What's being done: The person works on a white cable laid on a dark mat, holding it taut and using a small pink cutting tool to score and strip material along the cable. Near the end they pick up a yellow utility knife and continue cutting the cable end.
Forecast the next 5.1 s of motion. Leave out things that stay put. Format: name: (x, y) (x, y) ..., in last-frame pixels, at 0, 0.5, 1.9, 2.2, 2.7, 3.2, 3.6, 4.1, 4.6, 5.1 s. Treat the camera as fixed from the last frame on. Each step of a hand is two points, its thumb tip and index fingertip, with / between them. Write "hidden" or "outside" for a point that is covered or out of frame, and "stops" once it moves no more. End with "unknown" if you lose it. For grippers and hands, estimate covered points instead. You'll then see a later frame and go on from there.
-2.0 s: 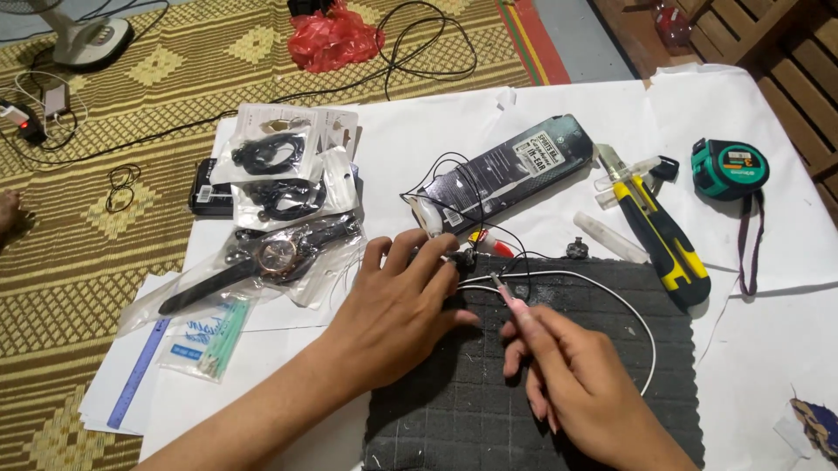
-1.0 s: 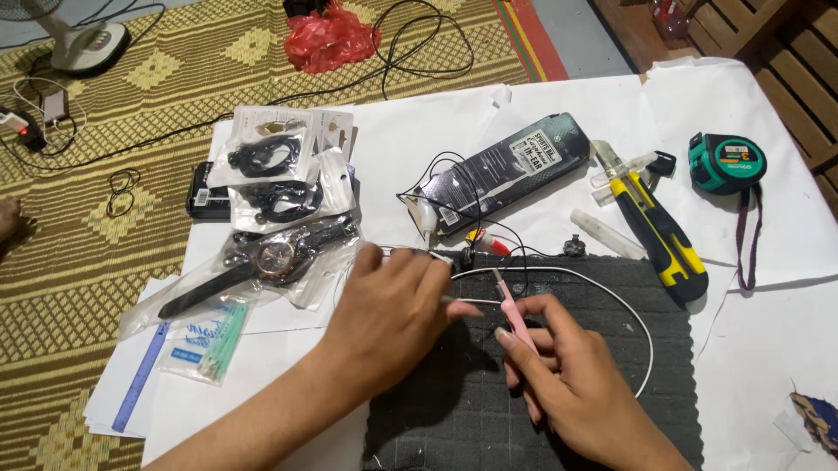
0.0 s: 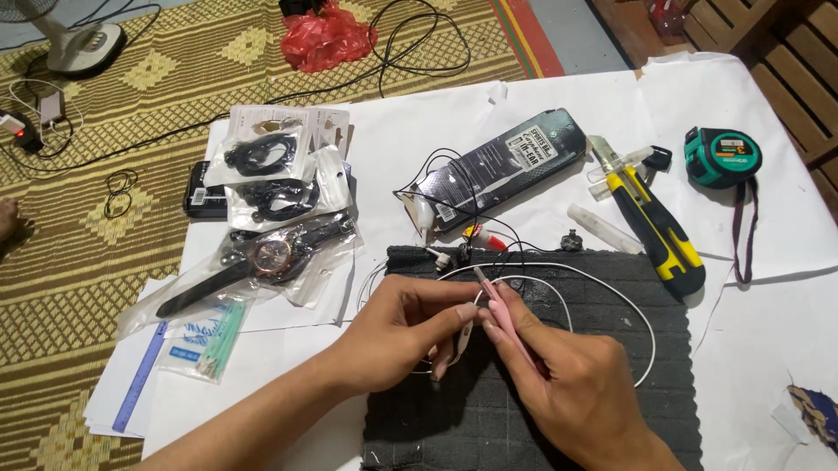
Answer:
small pink cutter: (504, 321) (503, 317) (493, 304) (492, 303) (491, 303) (472, 301) (476, 299) (476, 306) (498, 320) (512, 305)
left hand: (471, 317)/(497, 305) (466, 318)/(489, 306) (459, 303)/(481, 293) (457, 308)/(488, 293) (456, 307)/(488, 288) (464, 293)/(467, 309) (471, 293)/(486, 303) (475, 297)/(463, 316) (464, 309)/(481, 308) (457, 326)/(499, 279)
right hand: (497, 333)/(500, 287) (506, 329)/(502, 292) (505, 326)/(496, 292) (505, 327)/(493, 292) (505, 323)/(494, 288) (495, 330)/(483, 300) (494, 332)/(484, 304) (495, 338)/(486, 308) (498, 331)/(489, 291) (512, 315)/(507, 270)

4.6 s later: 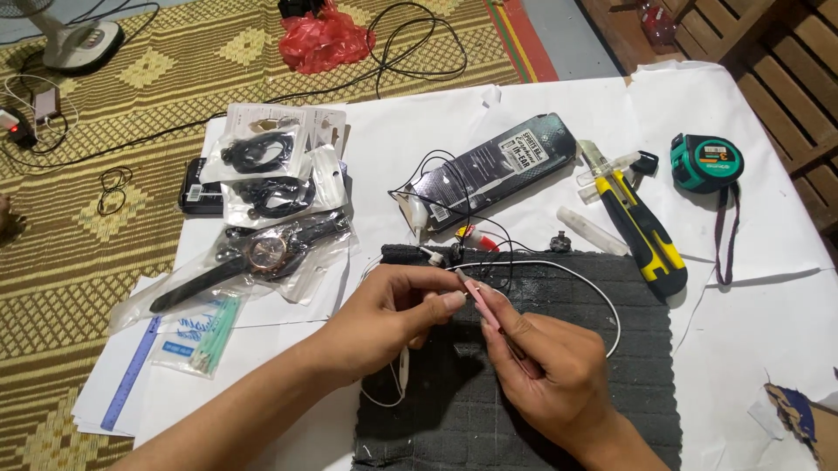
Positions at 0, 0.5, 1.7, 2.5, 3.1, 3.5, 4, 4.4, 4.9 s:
white earphone cable: (466, 294) (469, 293) (476, 304) (479, 293) (506, 278) (495, 272) (494, 263) (496, 264) (505, 278)
small pink cutter: (490, 314) (503, 300) (467, 339) (480, 308) (508, 320) (487, 288) (508, 265) (509, 261) (519, 265)
left hand: (457, 303)/(473, 303) (449, 319)/(491, 275) (465, 298)/(457, 311) (473, 289)/(469, 295) (488, 301)/(481, 300) (482, 285)/(487, 280) (473, 272)/(510, 261) (470, 270)/(508, 264) (485, 294)/(494, 313)
right hand: (489, 324)/(481, 286) (503, 310)/(499, 266) (582, 244)/(628, 171) (499, 324)/(515, 285) (526, 299)/(549, 256) (500, 311)/(493, 281) (516, 285)/(491, 247) (519, 281)/(499, 259) (525, 275)/(510, 267)

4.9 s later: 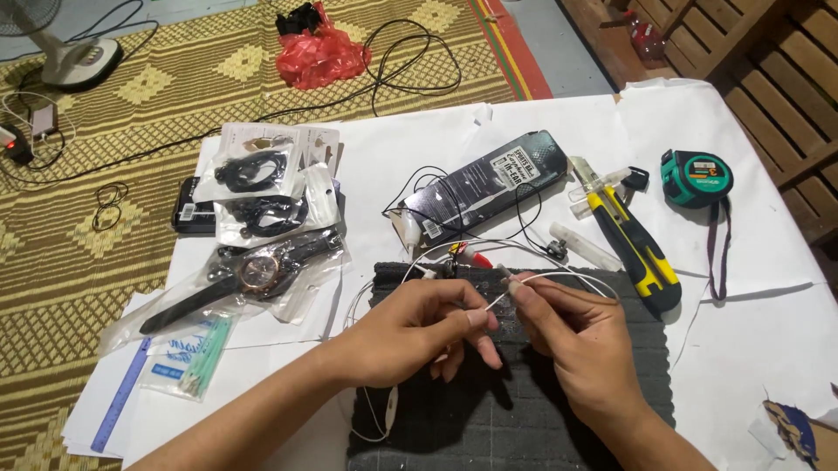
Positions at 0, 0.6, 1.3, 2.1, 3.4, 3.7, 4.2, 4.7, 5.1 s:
white earphone cable: (499, 298) (496, 294) (494, 282) (505, 289) (528, 314) (522, 322) (530, 355) (523, 347) (509, 325)
small pink cutter: (513, 284) (499, 295) (516, 282) (555, 277) (596, 303) (598, 300) (579, 299) (526, 306) (533, 335)
left hand: (479, 315)/(487, 335) (478, 300)/(482, 313) (478, 306)/(486, 310) (466, 321)/(461, 330) (474, 338)/(444, 362) (471, 343)/(446, 364) (502, 331)/(487, 310) (503, 283)/(517, 299) (488, 284)/(501, 299)
right hand: (519, 295)/(504, 286) (508, 300)/(488, 300) (522, 293)/(499, 276) (559, 286)/(538, 264) (609, 285)/(570, 275) (610, 273)/(558, 272) (549, 303)/(535, 311) (545, 305)/(520, 297) (518, 340)/(528, 329)

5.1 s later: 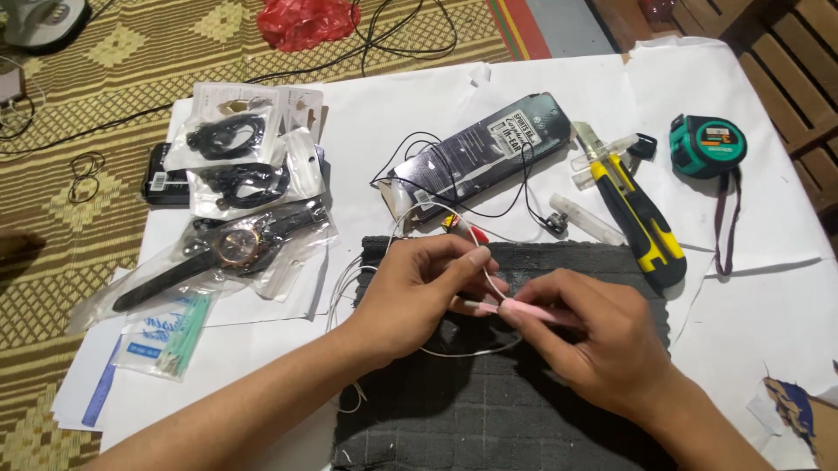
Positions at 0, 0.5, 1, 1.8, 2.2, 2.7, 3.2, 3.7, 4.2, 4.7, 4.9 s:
white earphone cable: (505, 301) (500, 314) (488, 316) (485, 326) (492, 321) (488, 323) (494, 322) (493, 325) (493, 324) (492, 328) (492, 317)
left hand: (483, 258)/(497, 274) (491, 270)/(499, 280) (493, 284)/(495, 303) (486, 284)/(488, 303) (494, 291)/(502, 293) (491, 300)/(502, 296) (497, 303)/(501, 287) (494, 307)/(499, 290) (496, 307)/(501, 294) (500, 314)/(509, 298) (503, 334)/(512, 297)
right hand: (514, 317)/(525, 306) (512, 312)/(517, 304) (510, 312)/(521, 312) (507, 314)/(515, 314) (513, 305)/(520, 311) (516, 299)/(520, 300) (515, 300)/(522, 306) (513, 305)/(521, 306) (514, 306)/(520, 305) (520, 299)/(521, 305) (519, 296)/(522, 295)

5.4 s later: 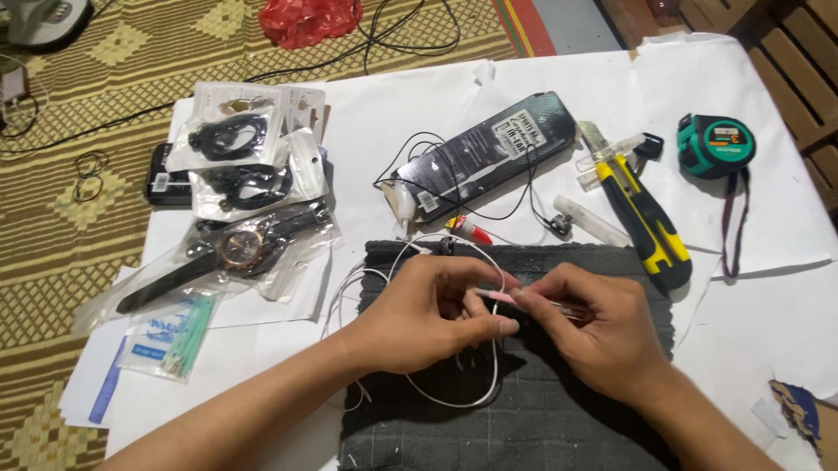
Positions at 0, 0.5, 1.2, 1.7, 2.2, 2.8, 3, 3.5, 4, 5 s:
white earphone cable: (495, 317) (492, 324) (499, 327) (496, 330) (491, 330) (490, 351) (492, 355) (527, 344) (558, 357) (481, 409)
small pink cutter: (530, 302) (543, 292) (560, 296) (548, 287) (545, 279) (554, 271) (549, 246) (535, 271) (559, 302) (585, 290)
left hand: (505, 331)/(515, 301) (501, 333)/(510, 291) (505, 309)/(499, 321) (502, 313)/(498, 327) (500, 314)/(489, 334) (506, 339)/(488, 357) (509, 347)/(494, 361) (505, 312)/(494, 296) (501, 303)/(493, 272) (492, 315)/(497, 275)
right hand: (523, 303)/(525, 306) (542, 299)/(548, 293) (538, 299)/(552, 295) (525, 290)/(536, 296) (520, 284)/(531, 284) (524, 271)/(528, 276) (523, 262)/(515, 250) (524, 300)/(513, 288) (541, 323)/(529, 324) (582, 302)/(580, 288)

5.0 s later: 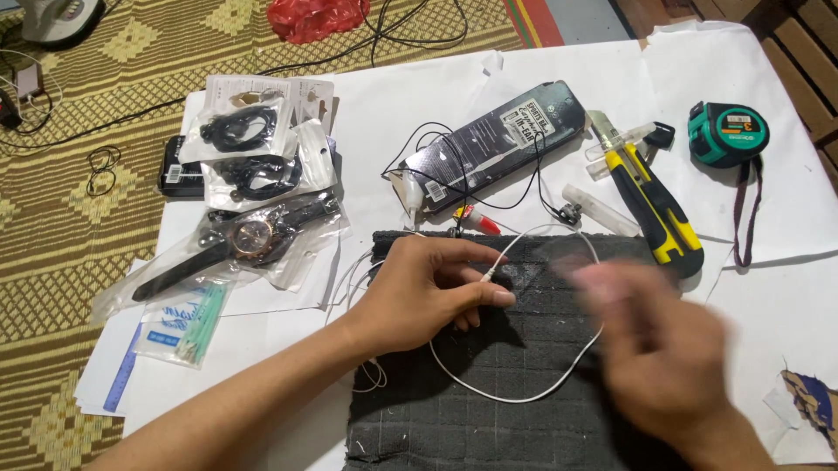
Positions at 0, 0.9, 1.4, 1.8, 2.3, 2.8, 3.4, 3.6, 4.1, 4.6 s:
white earphone cable: (491, 396) (492, 397) (460, 371) (458, 369) (461, 365) (448, 368) (455, 397) (455, 397) (458, 397) (463, 385)
small pink cutter: (596, 279) (568, 273) (587, 165) (587, 184) stops
yellow and black utility knife: (646, 196) (646, 196) (646, 196) (646, 196) (646, 196) (646, 196) (654, 189) (668, 187) (651, 277) (567, 310)
left hand: (502, 303)/(507, 264) (498, 315)/(513, 257) (355, 368)/(376, 325) (467, 281)/(418, 310) (410, 240)/(413, 239) (427, 254)/(417, 252) (522, 289)/(514, 286) (522, 287)/(510, 287) (513, 283)/(511, 280) (491, 262)/(479, 282)
right hand: (593, 290)/(591, 276) (568, 288)/(552, 268) (588, 161)/(616, 123) (475, 368)/(458, 278) (492, 331)/(486, 316) (612, 242)/(636, 218) (653, 210)/(691, 171) (667, 207)/(712, 157) (653, 303)/(628, 274) (567, 323)/(539, 310)

